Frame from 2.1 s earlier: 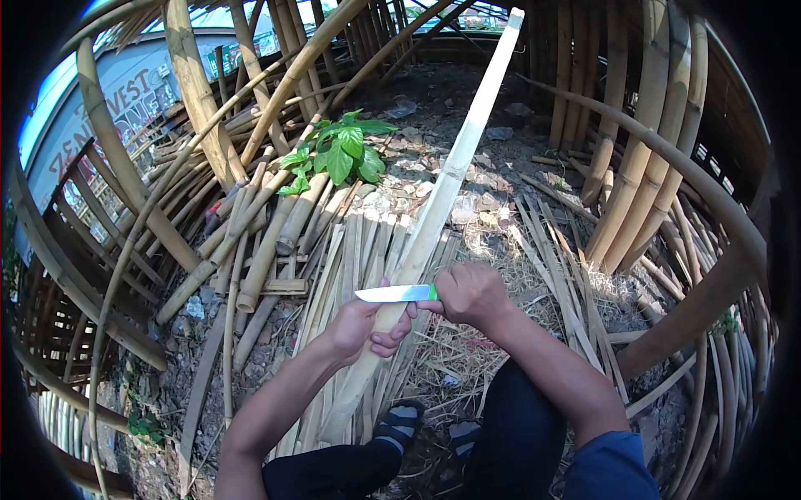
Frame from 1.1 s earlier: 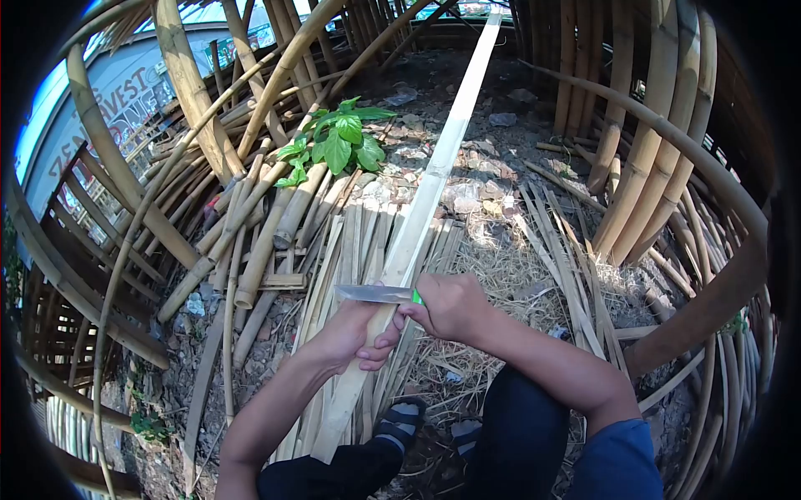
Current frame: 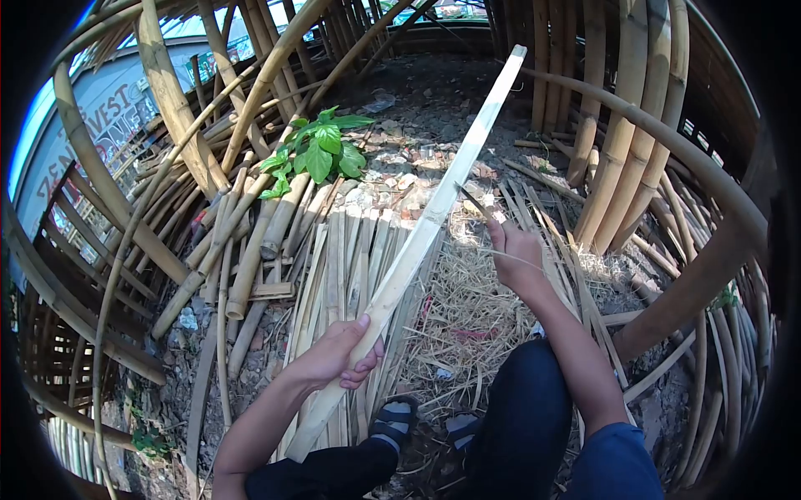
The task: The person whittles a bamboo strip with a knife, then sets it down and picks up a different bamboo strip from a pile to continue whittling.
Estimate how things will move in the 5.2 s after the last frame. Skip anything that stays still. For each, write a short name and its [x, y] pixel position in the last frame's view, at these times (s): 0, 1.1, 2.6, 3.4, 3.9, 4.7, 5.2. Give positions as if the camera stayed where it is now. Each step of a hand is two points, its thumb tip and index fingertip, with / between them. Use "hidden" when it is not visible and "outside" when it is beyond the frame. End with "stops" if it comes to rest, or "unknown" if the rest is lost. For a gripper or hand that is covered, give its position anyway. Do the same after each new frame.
long pale bamboo strip: [414, 250] [436, 240] [429, 346] [428, 343] [430, 322] [440, 341] [428, 330]
knife with green handle: [484, 211] [415, 287] [430, 361] [440, 351] [446, 327] [477, 305] [416, 342]
left hand: [366, 316]/[379, 354] [375, 316]/[382, 347] [373, 396]/[375, 417] [368, 398]/[370, 422] [364, 398]/[363, 417] [351, 414]/[346, 432] [366, 398]/[361, 414]
right hand: [490, 223]/[502, 237] [418, 297]/[458, 279] [434, 364]/[448, 367] [444, 357]/[457, 357] [447, 332]/[466, 328] [477, 311]/[487, 317] [419, 342]/[424, 361]

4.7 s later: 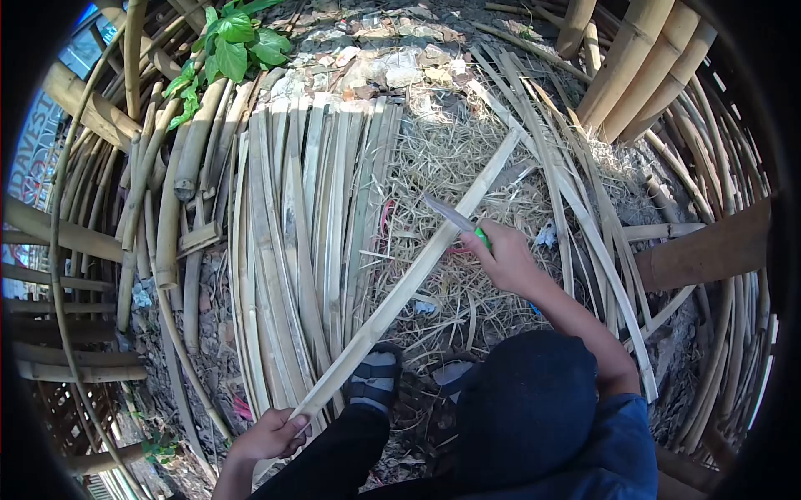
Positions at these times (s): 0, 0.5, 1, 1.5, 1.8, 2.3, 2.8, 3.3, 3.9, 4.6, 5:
long pale bamboo strip: [412, 280] [390, 269] [381, 282] [281, 271] [160, 283] [45, 235] [400, 85] [418, 177] [284, 205] [267, 221] [268, 230]
knife with green handle: [464, 225] [370, 309] [444, 245] [394, 246] [293, 107] outside [649, 37] [680, 51] [361, 151] [366, 136] [351, 181]
left hand: [305, 416]/[308, 437] [318, 397]/[319, 413] [306, 425]/[306, 438] [224, 341]/[280, 372] [114, 252]/[191, 289] [25, 259]/[125, 318] [241, 412]/[272, 420] [232, 424]/[266, 420] [224, 358]/[237, 390] [225, 356]/[244, 392] [229, 348]/[245, 385]
right hand: [465, 237]/[480, 242] [375, 310]/[389, 337] [448, 249]/[447, 270] [368, 260]/[395, 274] [259, 147]/[332, 203] [160, 73]/[290, 204] outside/[572, 41] outside/[613, 37] [392, 154]/[424, 167] [386, 139]/[421, 153] [380, 206]/[393, 180]

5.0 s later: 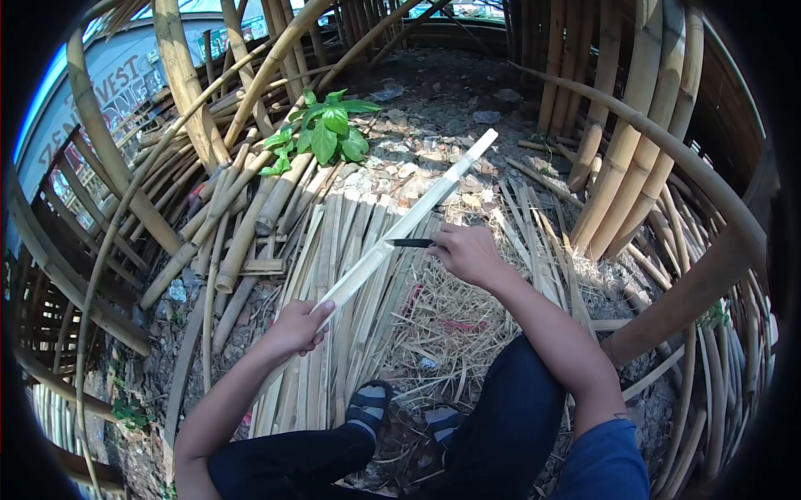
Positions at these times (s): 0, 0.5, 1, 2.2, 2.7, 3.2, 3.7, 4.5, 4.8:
long pale bamboo strip: [382, 250] [383, 252] [385, 255] [387, 263] [389, 260] [386, 262] [306, 198] [227, 254] [229, 259]
knife with green handle: [421, 242] [413, 246] [423, 246] [421, 256] [429, 250] [439, 240] [454, 236] [441, 245] [441, 246]
left hand: [332, 302]/[326, 330] [333, 302]/[326, 330] [333, 307]/[328, 334] [337, 312]/[328, 339] [335, 313]/[327, 338] [333, 311]/[324, 337] [265, 271]/[258, 286] [223, 334]/[221, 333] [228, 336]/[226, 334]
right hand: [431, 255]/[438, 247] [430, 250]/[437, 248] [439, 250]/[445, 250] [441, 261]/[445, 261] [447, 252]/[451, 254] [450, 247]/[456, 245] [457, 243]/[461, 236] [446, 252]/[454, 244] [446, 254]/[455, 246]

